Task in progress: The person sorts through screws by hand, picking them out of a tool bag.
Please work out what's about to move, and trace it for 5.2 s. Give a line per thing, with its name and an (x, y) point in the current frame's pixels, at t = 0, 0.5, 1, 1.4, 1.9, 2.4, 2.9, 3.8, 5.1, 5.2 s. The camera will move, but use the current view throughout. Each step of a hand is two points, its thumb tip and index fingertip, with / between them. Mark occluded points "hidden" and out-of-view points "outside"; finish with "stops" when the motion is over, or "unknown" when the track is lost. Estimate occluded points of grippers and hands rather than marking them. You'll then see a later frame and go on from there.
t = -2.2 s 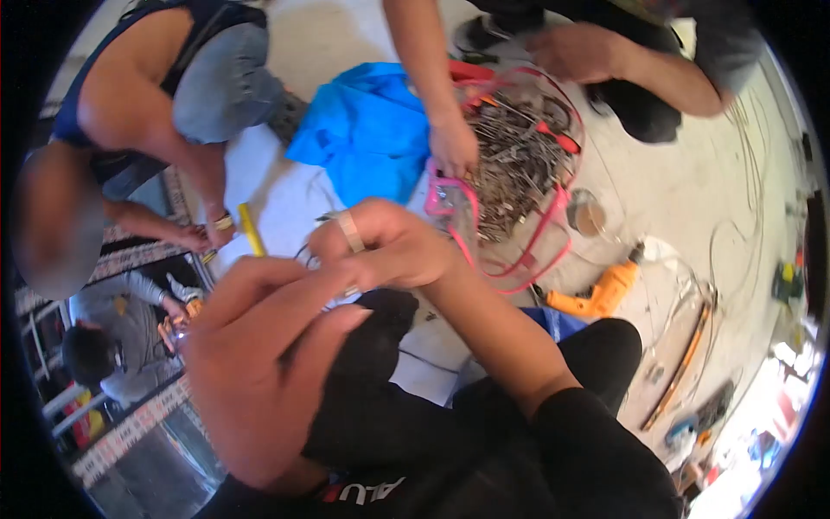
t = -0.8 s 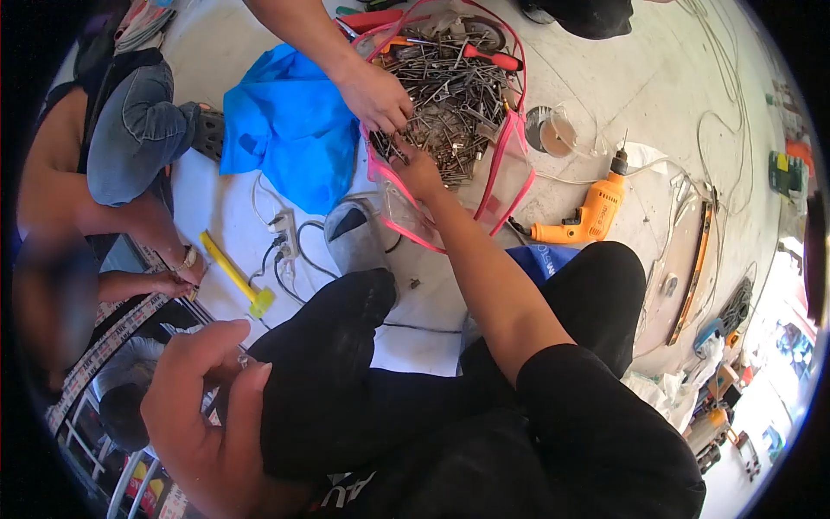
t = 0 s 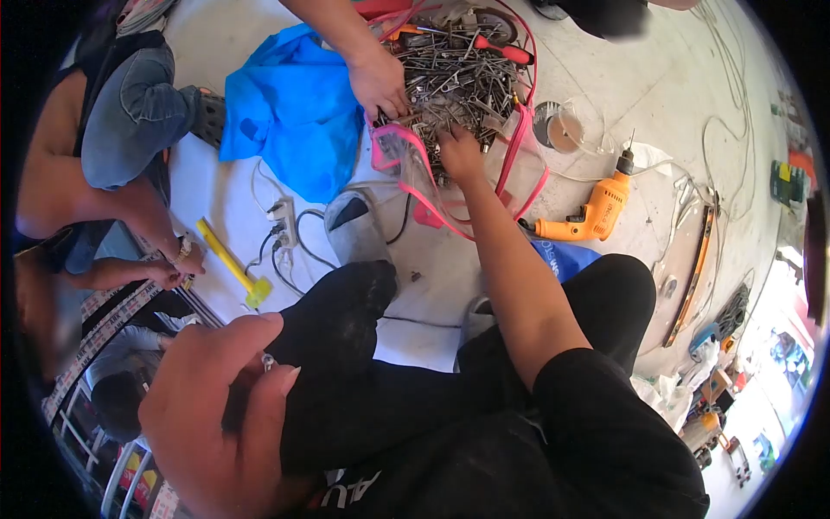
silver pan-head screw: (268, 361) (248, 365) (250, 363) (247, 361) (255, 364) (258, 367) (258, 383) hidden hidden hidden
left hand: (284, 384)/(265, 333) (264, 388)/(242, 337) (271, 380)/(246, 325) (261, 367)/(248, 326) (267, 370)/(256, 329) (274, 376)/(259, 332) (275, 390)/(262, 348) (292, 383)/(290, 347) (290, 384)/(286, 350) (284, 382)/(279, 348)
right hand: (441, 133)/(444, 128) (460, 128)/(466, 122) (461, 127)/(467, 122) (442, 118)/(446, 109) (427, 130)/(431, 119) (423, 121)/(430, 104) (451, 132)/(492, 121) (472, 138)/(479, 127) (488, 139)/(500, 134) (483, 142)/(491, 135)

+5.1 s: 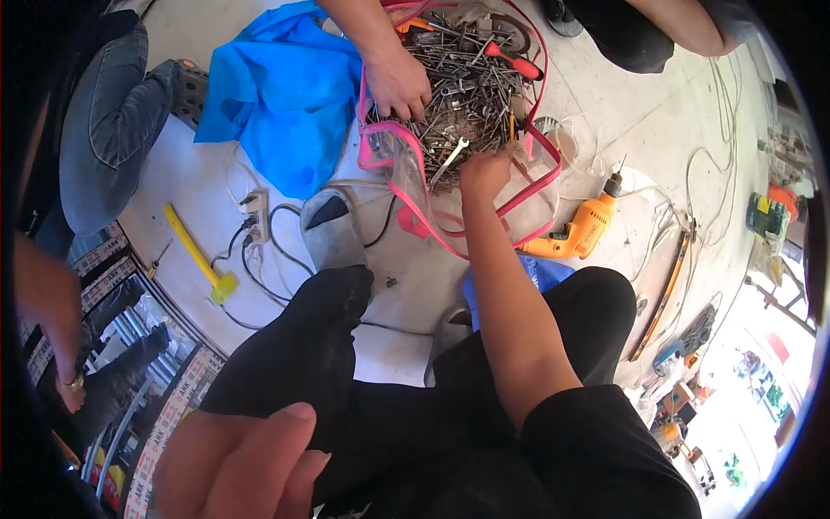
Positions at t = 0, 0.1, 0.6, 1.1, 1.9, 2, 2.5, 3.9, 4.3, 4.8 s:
left hand: (305, 448)/(301, 414) (297, 445)/(291, 412) (316, 450)/(320, 414) (314, 441)/(315, 399) (327, 448)/(341, 412) (337, 454)/(342, 414) (353, 466)/(374, 432) (317, 451)/(328, 407) (295, 439)/(296, 395) (305, 438)/(309, 396)
right hand: (485, 150)/(497, 145) (477, 151)/(486, 144) (483, 154)/(492, 146) (466, 156)/(475, 144) (462, 143)/(479, 127) (458, 159)/(464, 142) (481, 144)/(485, 145) (482, 116)/(500, 110) (480, 111)/(500, 100) (462, 121)/(476, 112)

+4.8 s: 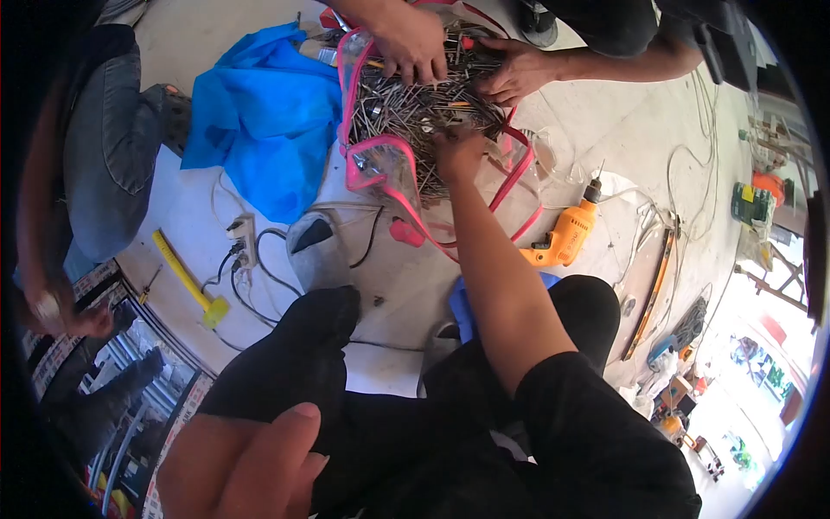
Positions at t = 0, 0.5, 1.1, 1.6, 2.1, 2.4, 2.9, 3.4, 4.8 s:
left hand: (302, 454)/(303, 417) (327, 464)/(333, 422) (312, 461)/(314, 421) (289, 456)/(289, 416) (302, 459)/(303, 419) (318, 471)/(327, 432) (354, 455)/(372, 396) (316, 451)/(326, 406) (130, 455)/(70, 385)
right hand: (440, 139)/(453, 129) (423, 154)/(427, 148) (463, 119)/(473, 115) (463, 117)/(483, 111) (435, 131)/(464, 137) (407, 163)/(422, 142) (475, 165)/(493, 147) (460, 137)/(486, 132) (127, 353)/(63, 267)

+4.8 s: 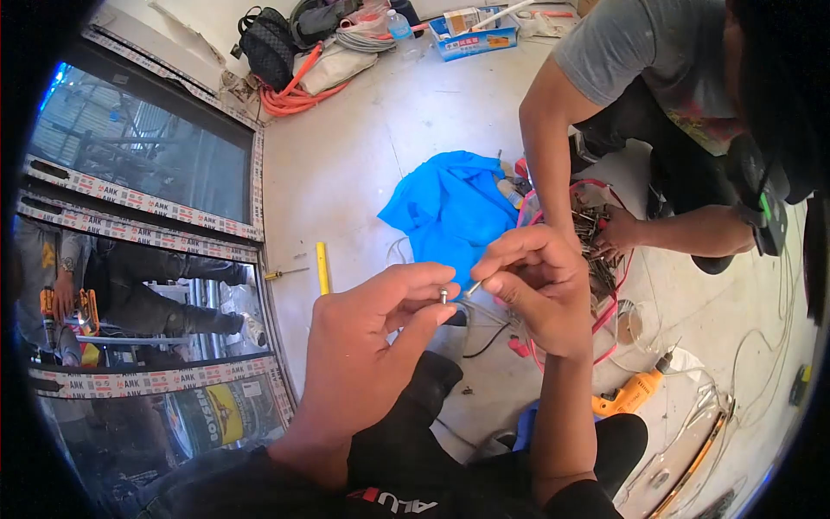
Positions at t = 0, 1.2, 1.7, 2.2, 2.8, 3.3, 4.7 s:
silver pan-head screw: (444, 296) (464, 334) (453, 328) (488, 331) (488, 365) (468, 369) (457, 370)
long metal screw: (475, 287) (473, 331) (465, 342) (606, 287) hidden hidden hidden
left hand: (437, 311)/(443, 272) (475, 346)/(473, 319) (464, 344)/(477, 335) (493, 343)/(490, 331) (493, 377)/(485, 365) (471, 380)/(466, 369) (467, 381)/(452, 371)
right hand: (491, 282)/(493, 249) (476, 340)/(486, 295) (466, 362)/(463, 311) (592, 299)/(595, 291) (526, 299)/(533, 297) (563, 304)/(564, 303) (584, 304)/(585, 305)

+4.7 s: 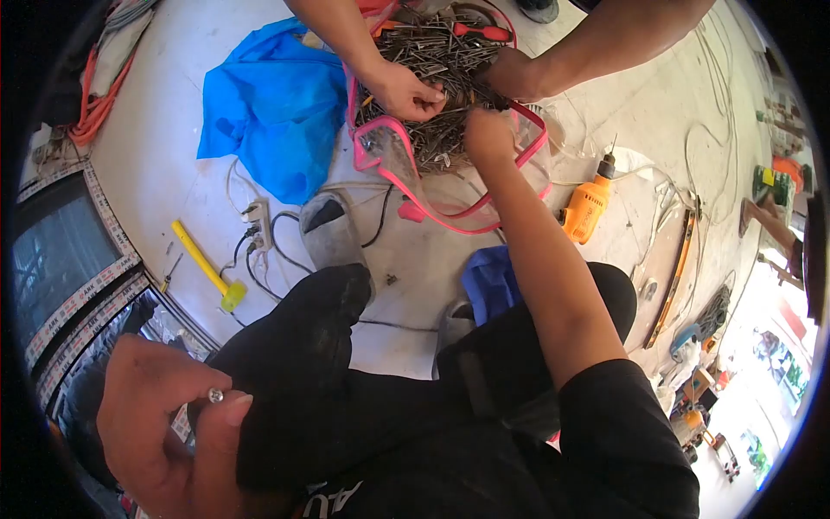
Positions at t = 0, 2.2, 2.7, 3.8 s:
left hand: (241, 407)/(212, 399) (169, 319)/(172, 295) (279, 398)/(286, 361) (187, 467)/(189, 460)
right hand: (474, 125)/(476, 126) (464, 135)/(468, 137) (499, 142)/(511, 142) unknown

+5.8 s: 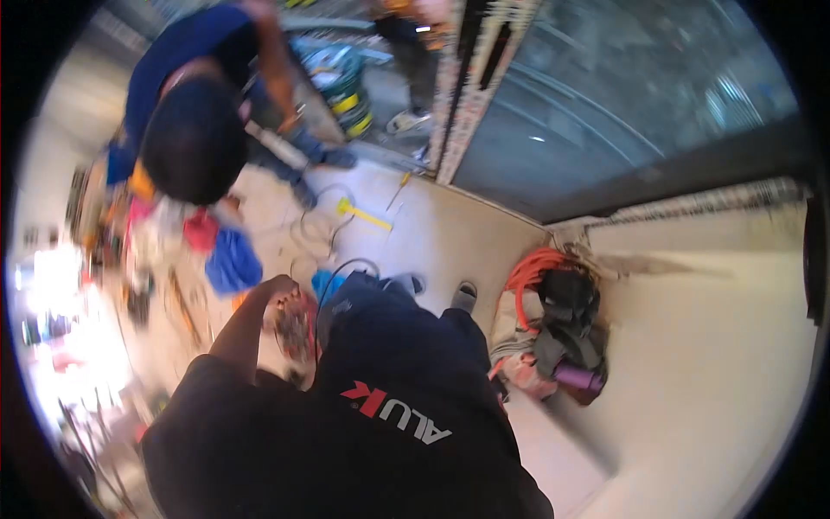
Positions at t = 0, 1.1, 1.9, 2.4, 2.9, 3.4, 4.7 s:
long metal screw: hidden hidden (532, 246) (456, 301) (458, 306) (468, 298) (477, 234)
left hand: (298, 295)/(298, 299) (503, 479)/(504, 473) (516, 433)/(513, 429) (467, 443)/(467, 440) (465, 364)/(464, 368) (492, 375)/(500, 377) (468, 369)/(470, 379)
right hand: (490, 399)/(488, 406) (585, 373)/(588, 376) (538, 270)/(543, 273) (463, 304)/(463, 295) (467, 305)/(468, 298) (479, 297)/(479, 289) (475, 238)/(489, 231)

